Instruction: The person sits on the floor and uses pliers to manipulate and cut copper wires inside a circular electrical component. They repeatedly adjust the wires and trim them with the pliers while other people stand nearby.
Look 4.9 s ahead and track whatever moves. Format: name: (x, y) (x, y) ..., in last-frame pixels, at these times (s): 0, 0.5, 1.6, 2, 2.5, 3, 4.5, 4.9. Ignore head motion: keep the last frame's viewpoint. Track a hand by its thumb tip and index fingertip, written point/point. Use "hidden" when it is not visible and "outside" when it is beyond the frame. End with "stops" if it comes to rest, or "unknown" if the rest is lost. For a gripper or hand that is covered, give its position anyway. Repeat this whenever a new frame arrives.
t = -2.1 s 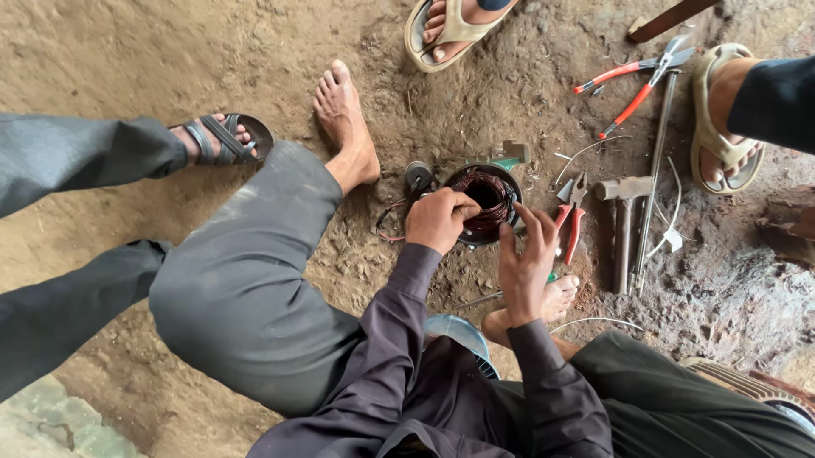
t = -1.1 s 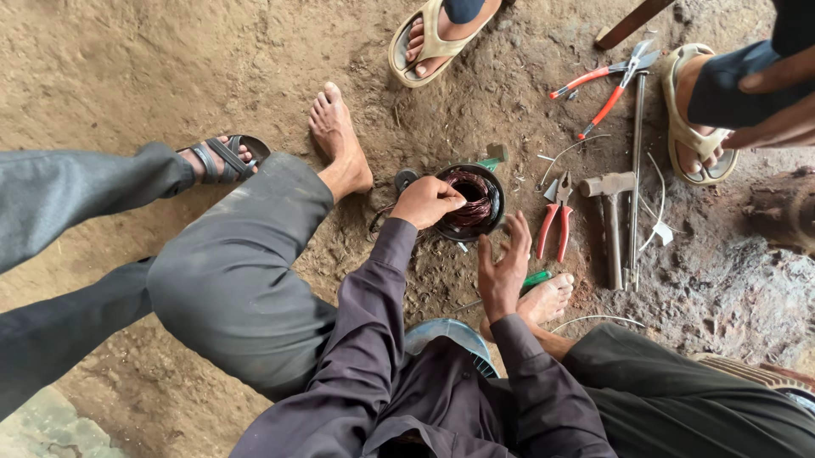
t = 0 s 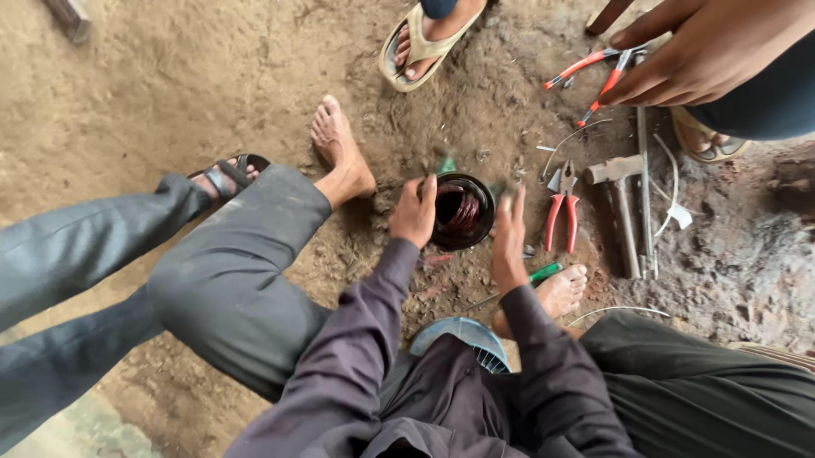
orange-handled cutting pliers: (606, 69) (606, 69) (606, 69) (606, 69) (606, 69) (606, 69) (518, 298) (517, 291)
left hand: (431, 179)/(420, 177) (430, 236)/(421, 243) (472, 165)/(472, 153) (404, 185)/(397, 174) (400, 182)/(392, 177) (396, 191)/(392, 189) (447, 228)/(455, 228) (448, 227)/(460, 230)
right hand: (505, 199)/(518, 179) (478, 168)/(471, 158) (492, 244)/(513, 215) (478, 178)/(469, 164) (626, 187)/(627, 176) (587, 110)/(600, 123) (500, 308)/(489, 311) (494, 302)/(485, 305)

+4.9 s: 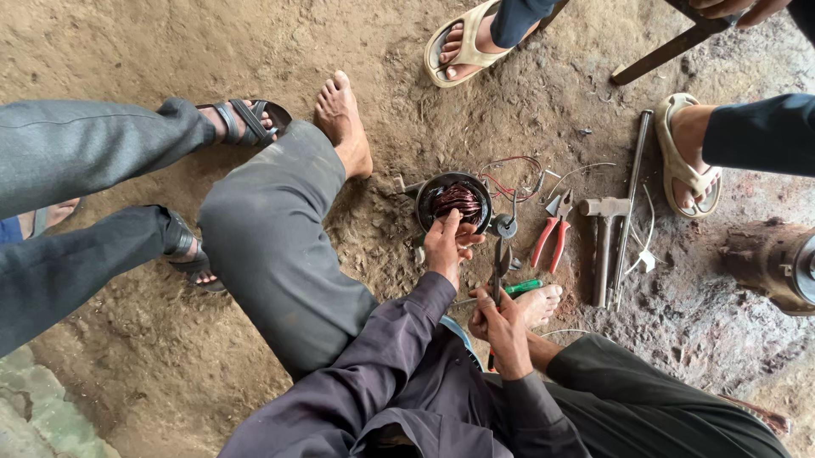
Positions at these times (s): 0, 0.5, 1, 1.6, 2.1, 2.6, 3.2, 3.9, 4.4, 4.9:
orange-handled cutting pliers: (497, 290) (495, 284) (486, 294) (471, 266) (467, 256) (469, 251) (470, 249) (478, 269) stops
left hand: (453, 213)/(462, 219) (455, 213)/(461, 215) (471, 246)/(486, 252) (457, 232)/(476, 238) (451, 221)/(476, 221) (469, 221)/(476, 221) (469, 219)/(476, 221) (446, 215)/(452, 217) (445, 200)/(451, 208) (421, 216)/(430, 224)
right hand: (482, 292)/(472, 294) (483, 286)/(474, 288) (483, 285)/(480, 301) (464, 299)/(470, 274) (460, 289)/(462, 271) (468, 289)/(464, 281) (469, 294)/(476, 290) (476, 304)/(472, 284) (471, 299)/(462, 290) (471, 298)/(465, 291)

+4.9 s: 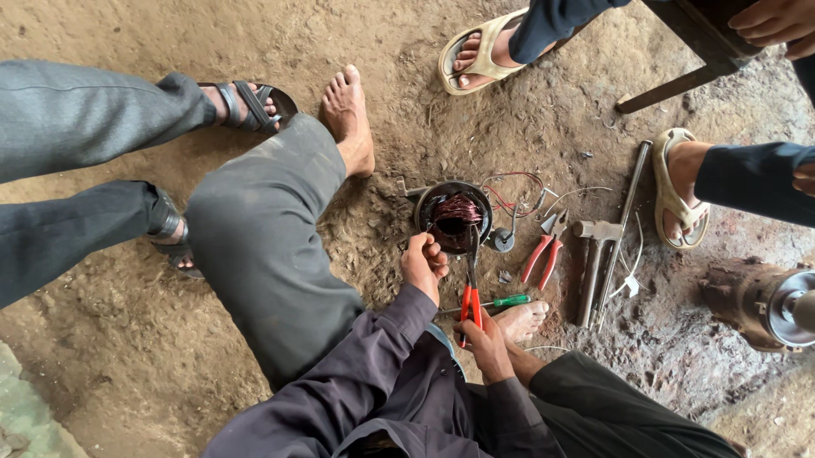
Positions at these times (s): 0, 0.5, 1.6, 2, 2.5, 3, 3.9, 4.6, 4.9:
orange-handled cutting pliers: (471, 288) (475, 291) (483, 263) (483, 260) (485, 229) (481, 233) (496, 242) (494, 253) (495, 246)
red-handled combination pliers: (549, 246) (549, 246) (545, 241) (566, 258) (545, 292) (536, 245) (607, 357) (609, 282) (668, 259)
left hand: (424, 233)/(431, 242) (462, 237)/(462, 221) (470, 232)/(510, 247) (462, 225)/(515, 238) (467, 199)/(517, 209) (473, 207)/(507, 220) (460, 195)/(502, 200) stops
right hand: (464, 321)/(457, 313) (467, 327)/(461, 313) (519, 260)/(561, 253) (538, 244)/(569, 226) (542, 268)/(558, 257) (504, 276)/(525, 263) (510, 283)/(529, 268) (591, 295)/(602, 295) (618, 257)/(627, 260)

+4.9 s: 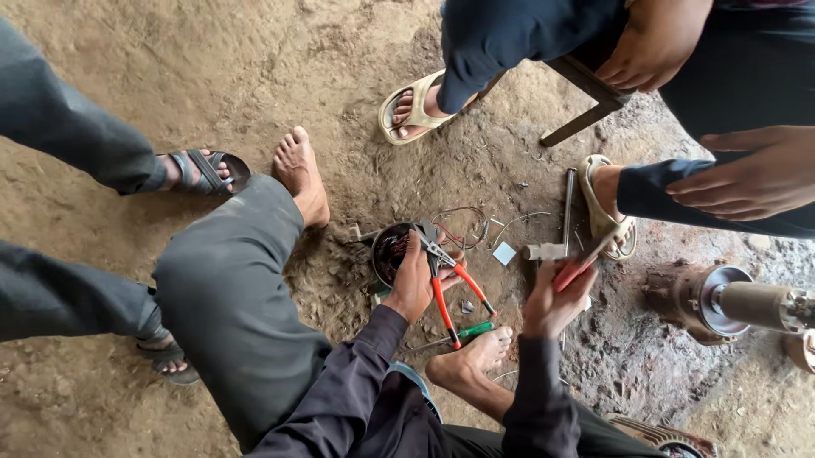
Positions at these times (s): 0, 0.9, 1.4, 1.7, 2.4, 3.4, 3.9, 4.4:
orange-handled cutting pliers: (446, 275) (436, 269) (440, 279) (440, 272) (455, 283) (432, 308) stops
red-handled combination pliers: (585, 260) (553, 345) (536, 285) (527, 280) stops
left hand: (409, 237)/(446, 238) (393, 242)/(425, 241) (406, 243)/(438, 244) (402, 236)/(435, 237) (433, 244)/(465, 253) (423, 275)/(433, 278) (411, 264)/(420, 260) (412, 263)/(420, 259)
right hand: (552, 266)/(560, 267) (526, 341)/(524, 335) (514, 284)/(529, 296) (529, 277)/(546, 271) (490, 304)/(443, 298) (427, 348)/(421, 328) (424, 345)/(421, 320) (427, 343)/(425, 333)

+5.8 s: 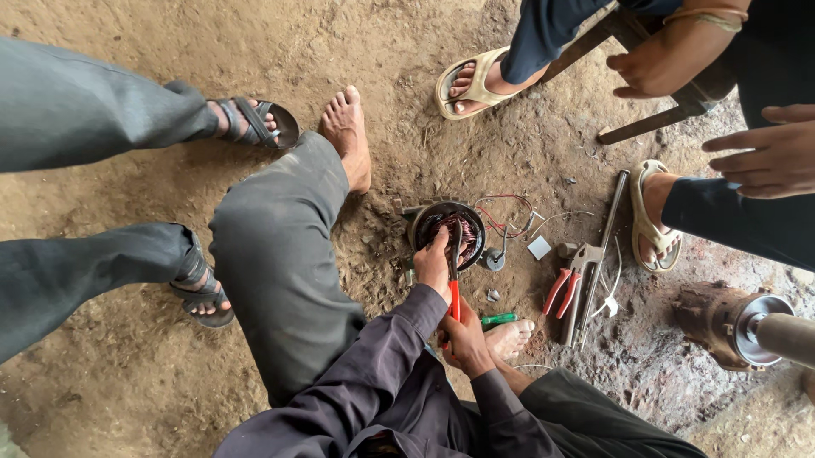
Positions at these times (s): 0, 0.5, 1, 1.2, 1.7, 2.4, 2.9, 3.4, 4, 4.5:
orange-handled cutting pliers: (455, 281) (455, 281) (452, 282) (450, 281) (455, 286) (452, 291) (452, 292) (451, 286) (448, 287) (486, 321)
right hand: (443, 320)/(441, 303) (445, 317)/(438, 311) (438, 319)/(437, 307) (436, 315)/(436, 300) (449, 319)/(444, 306) (444, 331)/(440, 310) (440, 329)/(437, 303) (440, 319)/(431, 308) (434, 325)/(431, 304) (479, 360)/(464, 335)

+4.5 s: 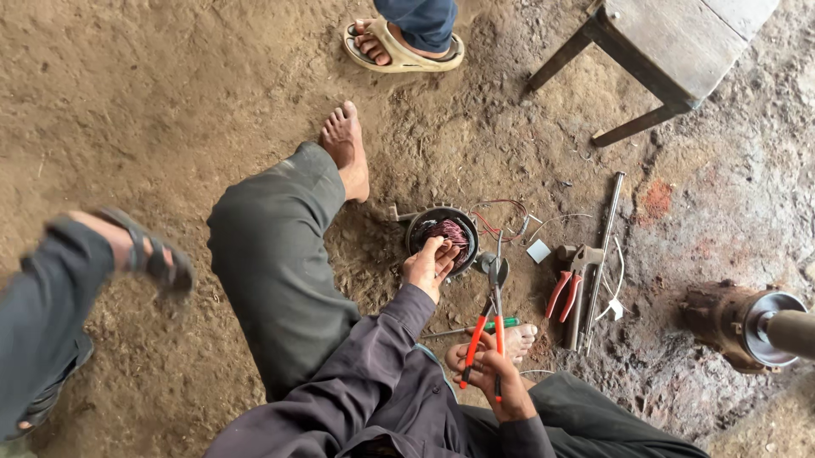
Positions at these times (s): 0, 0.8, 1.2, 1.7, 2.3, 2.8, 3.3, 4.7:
orange-handled cutting pliers: (490, 316) (458, 285) (461, 282) (461, 289) (493, 324) (500, 328) hidden (500, 317)
left hand: (438, 240)/(443, 245) (437, 238)/(442, 242) (440, 238)/(442, 247) (435, 240)/(441, 242) (408, 231)/(418, 237) (404, 245)/(412, 259) (475, 280)/(445, 286) (480, 260)/(448, 231)
right hand: (484, 354)/(470, 331) (453, 323)/(447, 296) (458, 316)/(449, 300) (457, 331)/(450, 307) (485, 365)/(473, 341) (491, 359)/(480, 336) (450, 284)/(438, 269) (488, 346)/(481, 331)

